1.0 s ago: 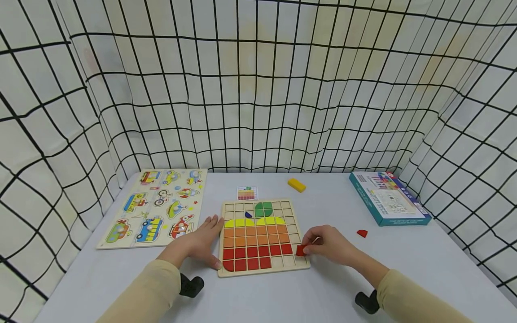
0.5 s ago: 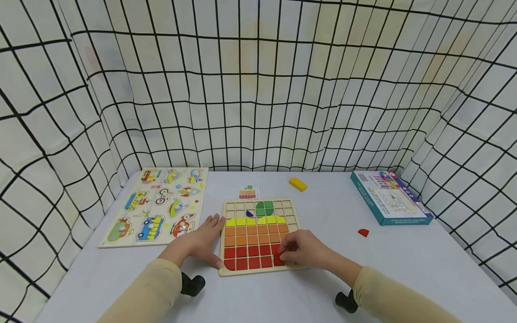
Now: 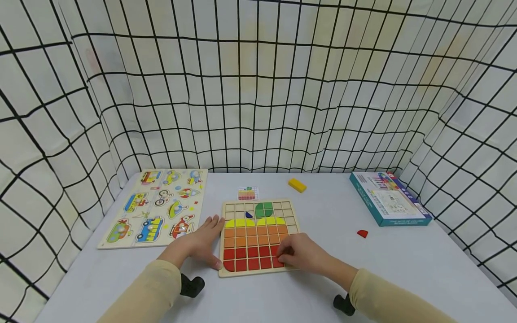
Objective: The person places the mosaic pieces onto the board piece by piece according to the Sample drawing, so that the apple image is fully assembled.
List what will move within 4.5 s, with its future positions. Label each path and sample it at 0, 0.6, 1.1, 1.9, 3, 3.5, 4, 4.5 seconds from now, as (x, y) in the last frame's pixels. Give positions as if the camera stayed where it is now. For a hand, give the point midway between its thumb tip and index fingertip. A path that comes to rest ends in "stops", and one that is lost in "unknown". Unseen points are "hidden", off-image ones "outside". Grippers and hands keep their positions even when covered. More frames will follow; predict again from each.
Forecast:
red quarter-circle mosaic piece: (363, 233) (363, 233) (363, 233) (360, 234) (289, 261) stops
right hand: (267, 258) (294, 240) (345, 224) (342, 235) (278, 255) (277, 257) (279, 260) unknown

